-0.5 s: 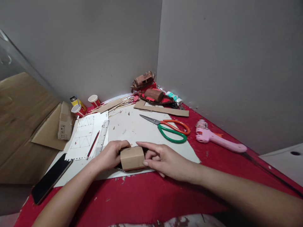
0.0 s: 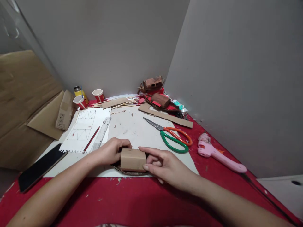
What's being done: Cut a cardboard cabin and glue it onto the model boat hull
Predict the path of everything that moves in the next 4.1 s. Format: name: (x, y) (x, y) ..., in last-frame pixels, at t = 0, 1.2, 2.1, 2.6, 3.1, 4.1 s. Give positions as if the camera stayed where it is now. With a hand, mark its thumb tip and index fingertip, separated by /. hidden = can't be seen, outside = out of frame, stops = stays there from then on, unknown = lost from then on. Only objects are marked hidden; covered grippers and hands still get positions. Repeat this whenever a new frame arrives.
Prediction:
curved cardboard cabin piece: (133, 160) (132, 161) (132, 162) (132, 162) (133, 161) (128, 130)
green and orange scissors: (168, 134) (168, 134) (165, 132) (165, 132) (181, 129) (180, 128)
brown model boat hull: (132, 171) (139, 168) (135, 169) (135, 168) (136, 168) (129, 160)
left hand: (124, 155)/(129, 155) (125, 155)/(132, 156) (108, 163)/(110, 159) (116, 173)/(115, 164) (127, 168)/(122, 167) (120, 129)/(115, 133)
right hand: (143, 167)/(136, 149) (173, 129)/(172, 126) (173, 140)/(173, 134) (174, 140)/(170, 131) (168, 137)/(175, 141) (160, 135)/(164, 132)

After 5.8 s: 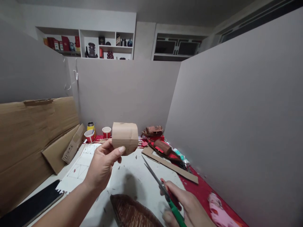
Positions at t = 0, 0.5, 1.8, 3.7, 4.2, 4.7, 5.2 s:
curved cardboard cabin piece: (125, 137) (119, 141) (133, 145) (129, 143) (134, 147) (141, 159) (176, 197)
green and orange scissors: (165, 192) (166, 194) (191, 201) hidden (171, 175) (178, 177) (178, 177)
left hand: (125, 147)/(123, 142) (128, 150)/(122, 138) (133, 149)/(129, 148) (133, 152)/(129, 153) (135, 151)/(129, 149) (141, 157)/(130, 141) (150, 176)/(154, 173)
right hand: (159, 210)/(162, 202) (159, 211)/(163, 207) (173, 219)/(170, 224) unknown

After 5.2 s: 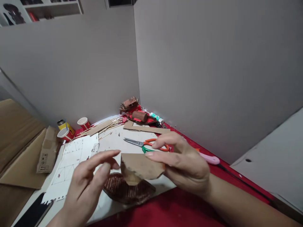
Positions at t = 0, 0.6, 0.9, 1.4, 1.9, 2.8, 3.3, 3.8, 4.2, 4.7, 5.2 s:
curved cardboard cabin piece: (141, 167) (138, 195) (141, 199) (145, 204) (143, 203) (147, 201) (146, 201) (136, 162) (110, 145) (85, 147) (82, 141)
green and orange scissors: (144, 145) (144, 145) (144, 145) (144, 145) (144, 145) (144, 145) (144, 145) (144, 145) (147, 148) (145, 150) (161, 173)
left hand: (112, 161)/(120, 154) (130, 170)/(131, 171) (130, 173)/(132, 176) (125, 183)/(139, 180) (124, 193)/(146, 187) (132, 178)/(135, 183) (131, 177)/(136, 181) (126, 162)/(137, 176) (110, 154)/(111, 155) (84, 155)/(88, 157) (83, 148)/(86, 151)
right hand: (156, 159)/(145, 158) (137, 180)/(136, 176) (138, 177)/(130, 168) (143, 178)/(136, 178) (140, 192)/(135, 183) (137, 182)/(137, 182) (139, 176)/(136, 178) (151, 166)/(143, 167) (152, 150)/(151, 144) (151, 155)/(152, 150) (161, 187)/(164, 178)

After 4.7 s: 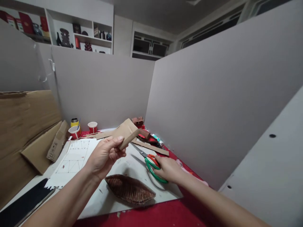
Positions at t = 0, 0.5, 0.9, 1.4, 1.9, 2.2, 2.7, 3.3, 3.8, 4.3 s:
curved cardboard cabin piece: (125, 133) (121, 129) (122, 133) (121, 136) (121, 138) (122, 138) (122, 138) (124, 138) (127, 137) (125, 134)
green and orange scissors: (149, 161) (169, 171) (156, 164) (151, 162) (151, 162) (151, 162) (151, 162) (151, 162) (152, 163) (163, 160)
right hand: (153, 167)/(153, 163) (166, 183)/(166, 182) (158, 169)/(161, 168) (148, 140)/(148, 134) (147, 134)/(146, 131) (148, 134)/(146, 131) (146, 138)/(141, 134) (150, 138)/(148, 132) (160, 171)/(160, 168) (160, 166)/(167, 168)

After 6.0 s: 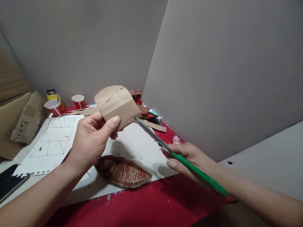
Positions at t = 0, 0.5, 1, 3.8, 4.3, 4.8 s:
curved cardboard cabin piece: (117, 108) (118, 108) (118, 106) (131, 109) (131, 113) (131, 119)
left hand: (121, 118)/(120, 127) (123, 118)/(121, 127) (124, 118)/(123, 122) (126, 126)/(129, 120) (127, 125)/(132, 120) (128, 129)/(128, 136)

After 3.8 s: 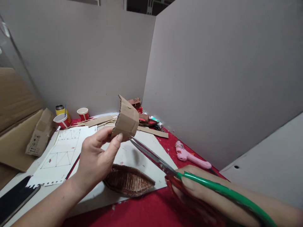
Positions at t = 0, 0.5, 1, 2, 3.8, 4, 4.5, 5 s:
curved cardboard cabin piece: (126, 120) (127, 124) (128, 129) (128, 127) (129, 128) (129, 130) (132, 127) (133, 129)
green and orange scissors: hidden hidden hidden (169, 173) (189, 188) (191, 189) (192, 186) (182, 183)
left hand: (123, 135)/(126, 130) (124, 135)/(128, 130) (126, 138)/(126, 144) (129, 139)/(132, 134) (126, 132)/(126, 126) (129, 136)/(125, 129) (134, 142)/(127, 143) (129, 149)/(130, 150)

